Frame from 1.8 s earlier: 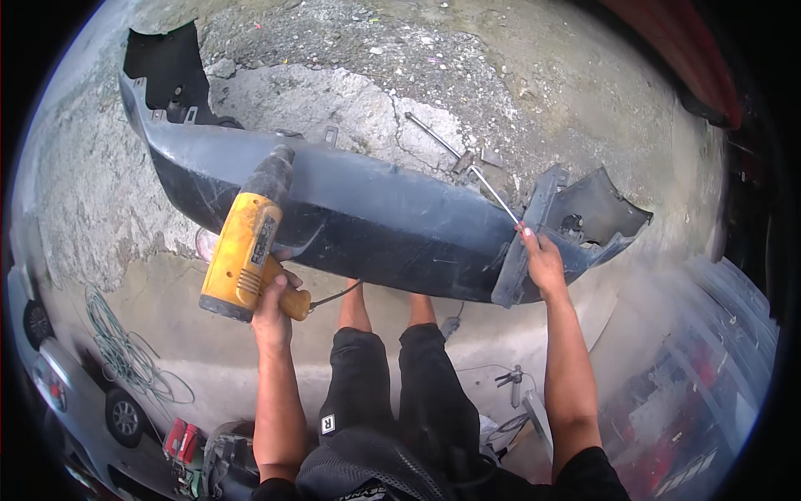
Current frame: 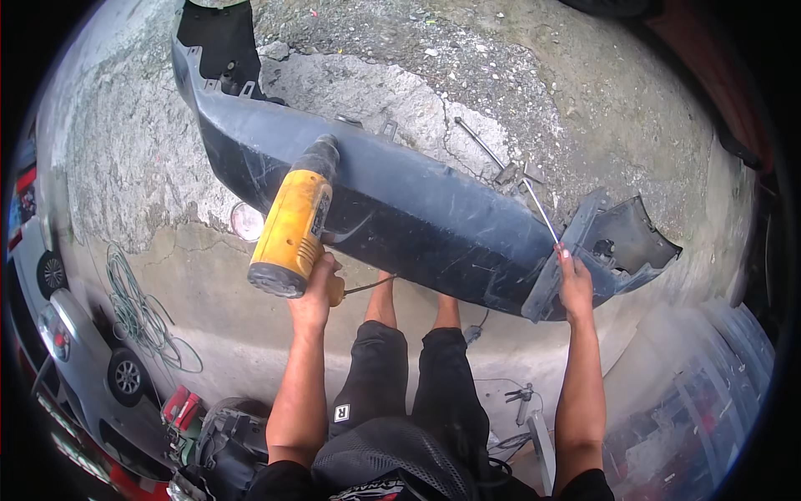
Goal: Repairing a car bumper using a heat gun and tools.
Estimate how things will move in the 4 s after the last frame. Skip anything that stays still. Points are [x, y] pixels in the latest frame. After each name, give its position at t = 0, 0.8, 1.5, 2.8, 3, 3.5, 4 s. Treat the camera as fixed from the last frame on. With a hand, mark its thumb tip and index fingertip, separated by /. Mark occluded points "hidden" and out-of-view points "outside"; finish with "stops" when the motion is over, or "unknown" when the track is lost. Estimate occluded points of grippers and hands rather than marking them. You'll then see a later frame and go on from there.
yellow heat gun: [297, 225] [307, 225] [300, 222] [330, 246] [333, 244] [341, 227] [329, 215]
red-handled screwdriver: [551, 230] [551, 230] [550, 244] [417, 127] [414, 127] [416, 129] hidden
left hand: [330, 259]/[324, 241] [333, 261]/[326, 247] [330, 254]/[324, 250] [349, 302]/[340, 271] [349, 301]/[341, 270] [350, 281]/[346, 264] [343, 265]/[336, 250]
right hand: [566, 252]/[558, 254] [567, 253]/[558, 255] [566, 270]/[557, 274] [443, 135]/[459, 154] [442, 136]/[458, 158] [448, 136]/[466, 159] unknown

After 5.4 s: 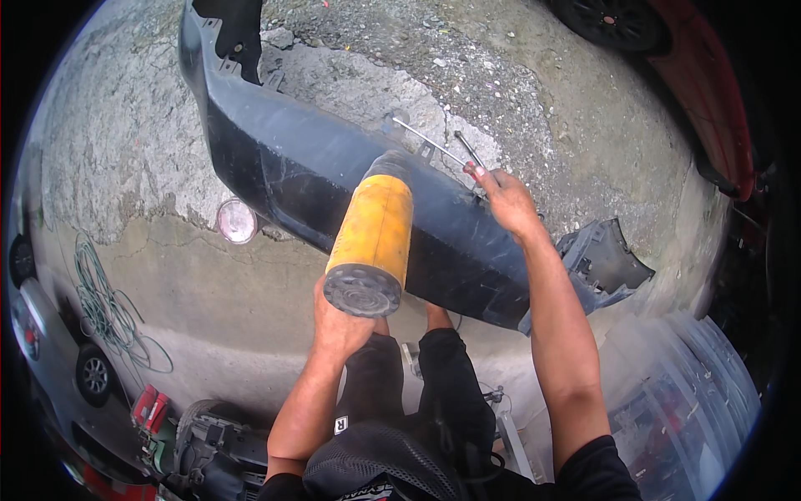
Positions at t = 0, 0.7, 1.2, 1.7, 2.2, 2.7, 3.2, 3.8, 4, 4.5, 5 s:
yellow heat gun: [373, 234] [361, 230] [359, 231] [365, 234] [363, 235] [355, 233] [357, 234] [367, 238] [364, 240] [356, 239] [365, 231]
left hand: [372, 291]/[372, 268] [368, 287]/[363, 264] [368, 286]/[366, 262] [368, 290]/[366, 266] [366, 291]/[365, 268] [362, 285]/[357, 270] [363, 287]/[355, 268] [368, 296]/[365, 269] [367, 299]/[365, 272] [367, 293]/[360, 277] [374, 281]/[365, 264]

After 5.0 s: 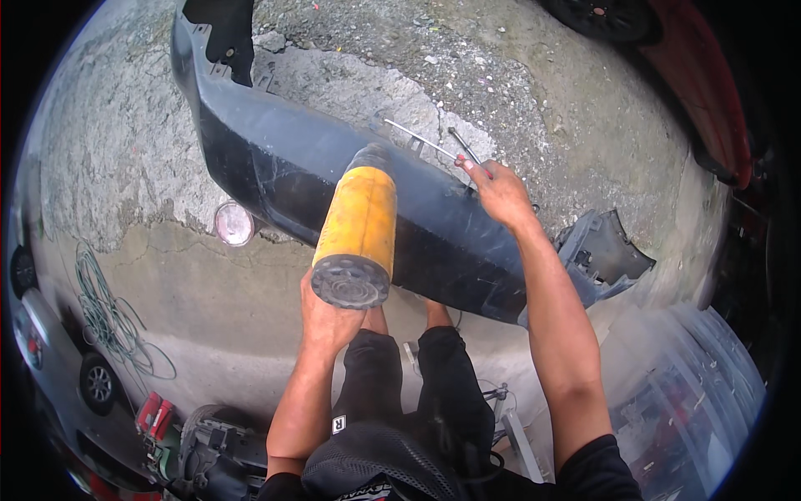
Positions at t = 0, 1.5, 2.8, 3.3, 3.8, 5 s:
yellow heat gun: [358, 225] [364, 227] [358, 245] [377, 284] [470, 311] [475, 264]
red-handled screwdriver: [441, 150] [440, 152] [439, 152] [531, 209] [540, 245] [535, 242]
left hand: [368, 275]/[359, 258] [373, 277]/[362, 258] [367, 303]/[363, 278] [383, 339]/[379, 316] [456, 354]/[457, 322] [468, 310]/[466, 294]
right hand: [469, 163]/[481, 180] [468, 165]/[480, 183] [464, 165]/[477, 183] [555, 233]/[552, 243] [559, 270]/[556, 279] [554, 253]/[549, 267]

